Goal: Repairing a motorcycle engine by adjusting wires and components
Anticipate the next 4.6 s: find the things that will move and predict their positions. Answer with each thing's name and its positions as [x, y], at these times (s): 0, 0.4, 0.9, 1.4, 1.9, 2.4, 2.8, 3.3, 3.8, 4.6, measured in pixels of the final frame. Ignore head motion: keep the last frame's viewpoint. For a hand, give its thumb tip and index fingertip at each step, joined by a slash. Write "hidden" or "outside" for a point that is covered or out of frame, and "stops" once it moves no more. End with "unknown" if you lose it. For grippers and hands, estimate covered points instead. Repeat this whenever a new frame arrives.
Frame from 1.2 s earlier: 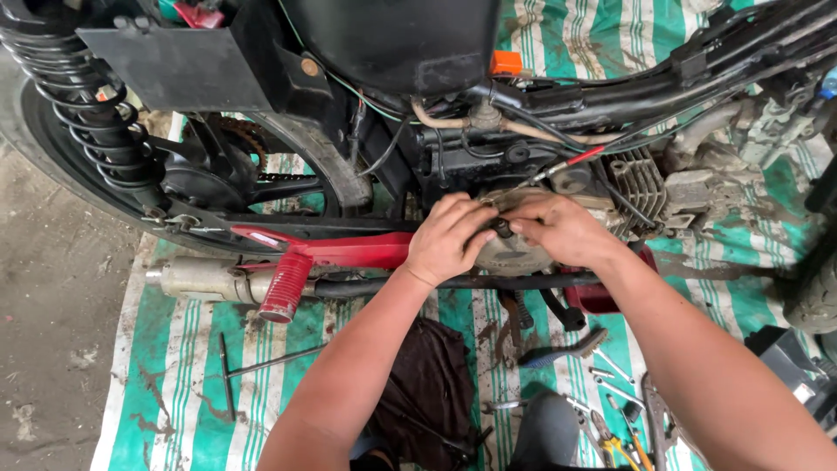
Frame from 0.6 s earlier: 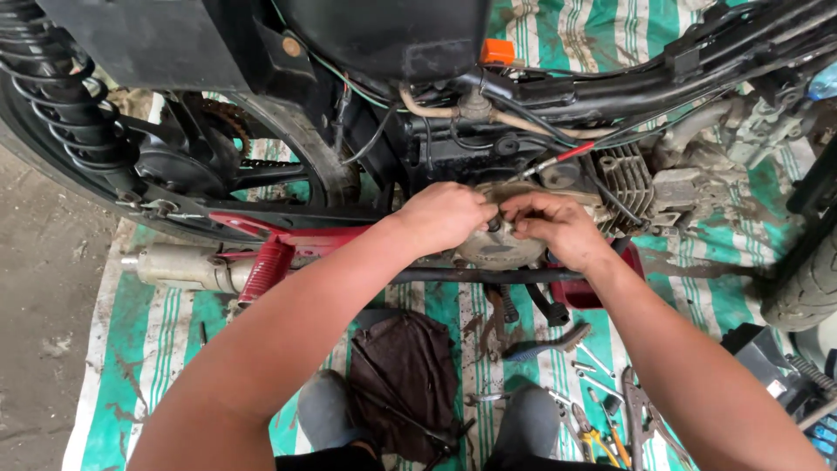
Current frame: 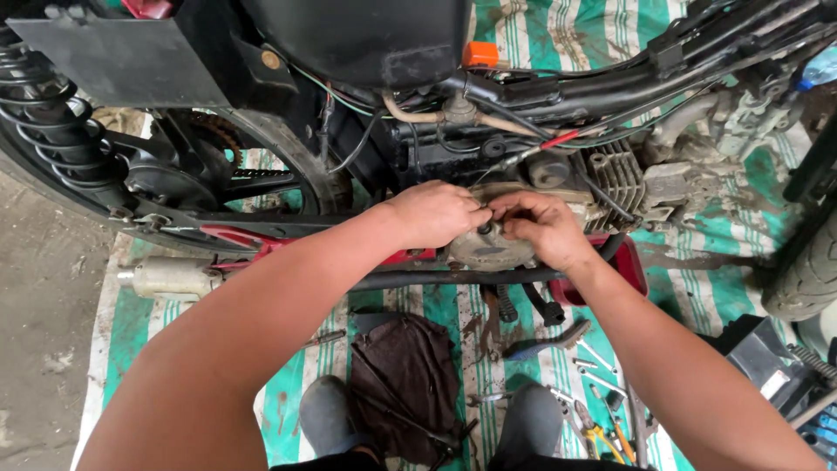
left hand: [481, 230]/[470, 221] [479, 229]/[467, 219] [478, 233]/[465, 223] [479, 239]/[475, 222] [475, 236]/[479, 218] [478, 229]/[465, 220] [481, 230]/[470, 218] [481, 232]/[458, 201] [484, 233]/[451, 221] [484, 228]/[451, 219]

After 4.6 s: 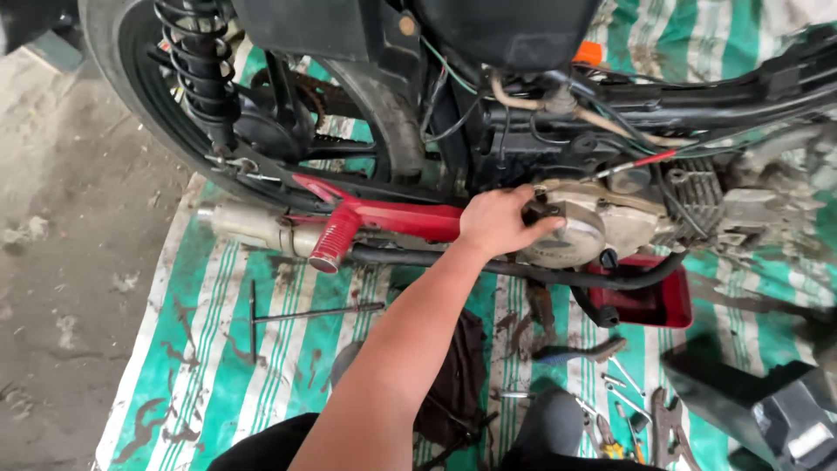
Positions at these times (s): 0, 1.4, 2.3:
left hand: [559, 225]/[523, 213] [525, 189]/[528, 188] [516, 183]/[523, 185]

